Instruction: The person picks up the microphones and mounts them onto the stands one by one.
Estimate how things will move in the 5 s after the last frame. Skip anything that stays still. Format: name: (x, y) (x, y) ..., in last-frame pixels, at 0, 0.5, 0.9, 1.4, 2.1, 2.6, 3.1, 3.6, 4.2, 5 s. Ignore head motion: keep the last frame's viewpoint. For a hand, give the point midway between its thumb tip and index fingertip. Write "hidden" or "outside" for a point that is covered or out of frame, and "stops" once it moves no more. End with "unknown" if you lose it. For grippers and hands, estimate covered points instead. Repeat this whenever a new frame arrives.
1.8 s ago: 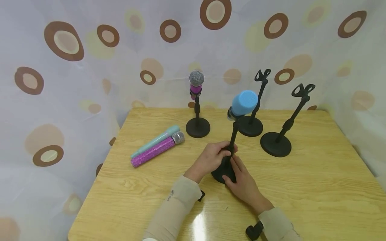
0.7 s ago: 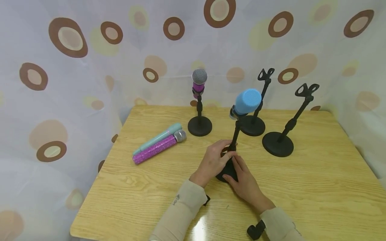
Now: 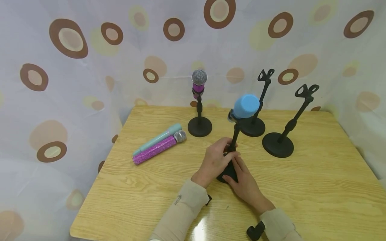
blue microphone: (245, 108) (243, 116) (243, 118) (241, 120) (239, 127) stops
left hand: (241, 148) (241, 147) (241, 146) (240, 145) (240, 147) (239, 148) (239, 148) (236, 155) (232, 158) (237, 148)

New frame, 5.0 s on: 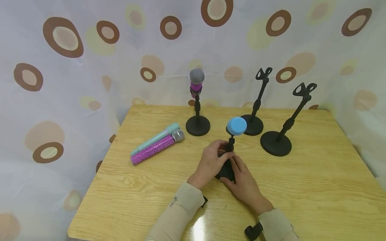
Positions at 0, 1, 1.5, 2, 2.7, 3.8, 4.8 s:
black microphone stand: (230, 149) (229, 148) (229, 150) (229, 149) (229, 139) (228, 118) (227, 109)
blue microphone: (236, 127) (237, 126) (236, 127) (236, 126) (235, 115) (233, 93) (232, 83)
left hand: (235, 147) (238, 149) (234, 150) (225, 169) (226, 159) (226, 138) (226, 131)
right hand: (229, 165) (230, 164) (230, 166) (232, 171) (230, 161) (231, 139) (232, 133)

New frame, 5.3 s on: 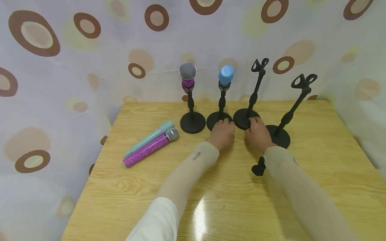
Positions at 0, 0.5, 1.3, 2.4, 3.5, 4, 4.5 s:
black microphone stand: (253, 98) (253, 99) (253, 108) (240, 133) (225, 152) stops
left hand: (236, 129) (249, 130) (248, 137) (237, 160) (222, 176) (182, 145) (168, 146)
right hand: (250, 124) (250, 127) (252, 135) (242, 160) (229, 170) stops

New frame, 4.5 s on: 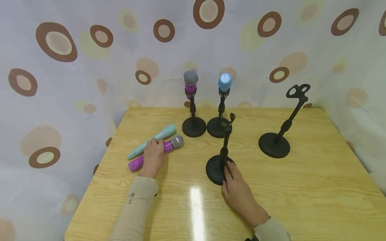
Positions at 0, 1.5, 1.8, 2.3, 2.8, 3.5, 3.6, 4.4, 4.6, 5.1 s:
purple glitter microphone: (156, 153) (185, 140) (191, 135) (199, 123) (206, 117) (222, 107) (222, 107) (226, 108) stops
left hand: (170, 148) (194, 137) (199, 130) (207, 119) (213, 112) (229, 103) (230, 103) (232, 112) stops
right hand: (228, 172) (229, 172) (228, 172) (229, 172) (232, 153) (230, 125) (230, 124) (231, 123) (232, 123) (233, 118)

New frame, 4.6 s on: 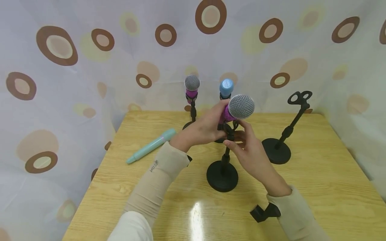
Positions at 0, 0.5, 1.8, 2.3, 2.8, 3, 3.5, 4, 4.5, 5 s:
purple glitter microphone: (229, 114) (230, 115) (232, 124) (231, 125) (232, 124) stops
left hand: (234, 117) (233, 117) (238, 124) (237, 125) (238, 125) (240, 126) (236, 124) (235, 125) (226, 140) (236, 155)
right hand: (234, 128) (235, 124) (235, 126) (237, 132) (237, 134) (236, 142) (227, 169) (228, 172) stops

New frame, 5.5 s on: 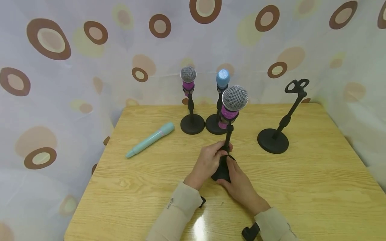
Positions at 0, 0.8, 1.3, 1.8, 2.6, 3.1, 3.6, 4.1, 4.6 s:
purple glitter microphone: (229, 112) (229, 112) (228, 119) (228, 124) (227, 125) (227, 129) stops

